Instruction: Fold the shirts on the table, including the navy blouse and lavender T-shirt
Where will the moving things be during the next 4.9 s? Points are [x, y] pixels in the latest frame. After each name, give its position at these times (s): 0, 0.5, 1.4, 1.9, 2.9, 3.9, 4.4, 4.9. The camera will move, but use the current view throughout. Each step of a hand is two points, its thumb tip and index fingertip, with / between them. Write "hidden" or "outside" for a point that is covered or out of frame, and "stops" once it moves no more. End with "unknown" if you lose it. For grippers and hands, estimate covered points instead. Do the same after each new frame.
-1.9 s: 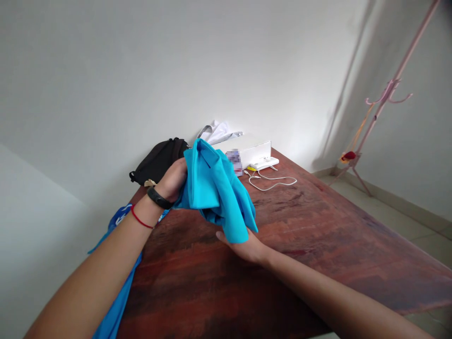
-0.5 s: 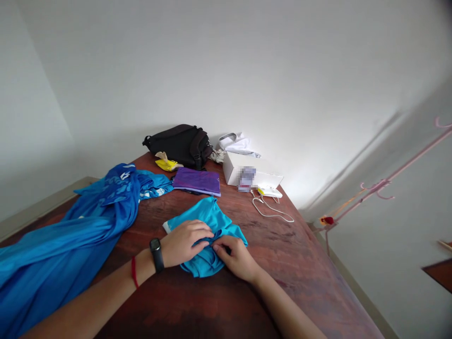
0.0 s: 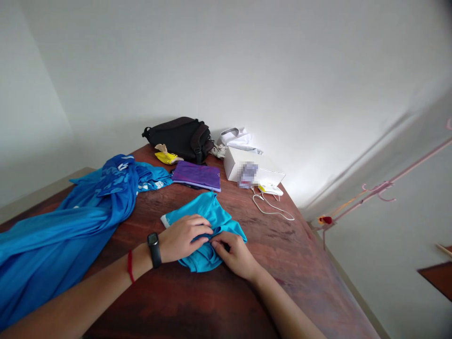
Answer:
turquoise shirt with green logo: [209, 216] [206, 227] [204, 227] [204, 227] [213, 225] [209, 223] [206, 218] [207, 218]
left hand: [208, 238]/[215, 235] [194, 221]/[191, 206] unknown
right hand: [214, 243]/[210, 247] [213, 243]/[209, 247] [213, 243]/[210, 244] [221, 233]/[222, 237] [293, 208]/[292, 214] [211, 280]/[208, 246] [213, 250]/[225, 211] [217, 241]/[213, 235]

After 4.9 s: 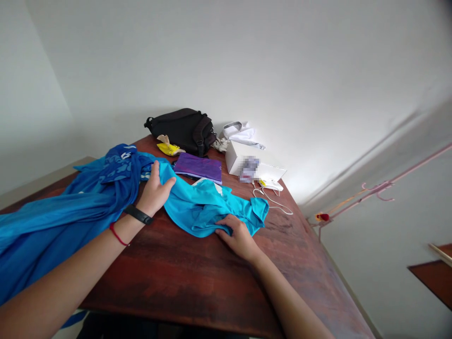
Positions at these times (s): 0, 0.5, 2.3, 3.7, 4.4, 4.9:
turquoise shirt with green logo: [208, 209] [210, 204] [192, 219] [214, 219] [215, 238] [218, 237]
right hand: [217, 232]/[214, 226] [222, 228]/[220, 223] [212, 240]/[214, 235] [256, 205]/[256, 212] [221, 231]/[222, 221] [230, 220]/[223, 222]

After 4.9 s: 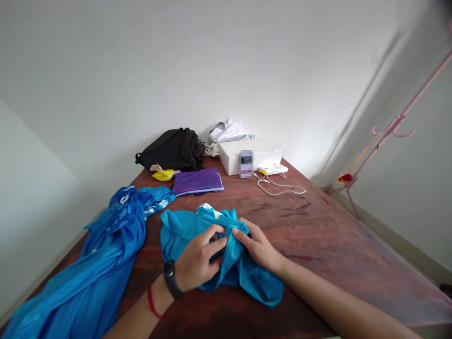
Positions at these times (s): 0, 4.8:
turquoise shirt with green logo: [230, 250] [116, 230]
left hand: [223, 254]/[236, 242] [202, 182]/[200, 176]

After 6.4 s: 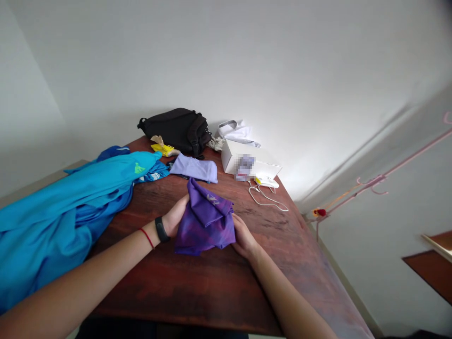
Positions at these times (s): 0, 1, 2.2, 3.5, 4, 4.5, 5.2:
purple shirt with pink stripes: [206, 221] [205, 239] [204, 242] [206, 223] [195, 201] [193, 195] [198, 204]
left hand: [201, 193]/[216, 206] [212, 214]/[211, 214] [216, 219]/[219, 222] [203, 194]/[211, 199] [174, 176]/[164, 163] [200, 221]/[205, 214] [199, 196]/[198, 196]
right hand: [223, 215]/[219, 214] [214, 230]/[211, 226] [218, 223]/[210, 230] [224, 218]/[223, 228] [254, 200]/[255, 207] [235, 206]/[233, 213] [230, 210]/[228, 217]

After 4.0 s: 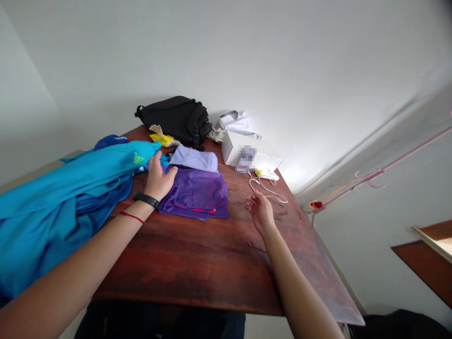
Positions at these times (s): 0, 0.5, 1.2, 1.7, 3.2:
purple shirt with pink stripes: [196, 192] [194, 186] [200, 195] [185, 210] [207, 196]
left hand: [175, 167]/[164, 153] [202, 212]/[206, 204] [200, 186]/[200, 187] [197, 181]/[201, 196] [168, 162]/[172, 165]
right hand: [256, 191]/[255, 198] [237, 197]/[234, 204] [231, 201]/[229, 208] [216, 229]/[205, 225] [281, 192]/[277, 177]

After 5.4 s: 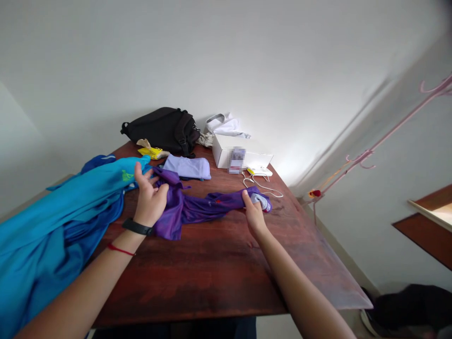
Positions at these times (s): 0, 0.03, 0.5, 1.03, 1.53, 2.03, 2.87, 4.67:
purple shirt with pink stripes: [198, 207] [198, 207] [209, 214] [208, 220] [196, 212] [192, 217] [200, 223] [197, 251]
left hand: [168, 182]/[140, 162] [169, 183]/[144, 161] [202, 210]/[212, 208] [201, 218]/[206, 220] [177, 188]/[181, 189] [158, 176]/[162, 179] [189, 196]/[190, 200] [202, 209]/[217, 217]

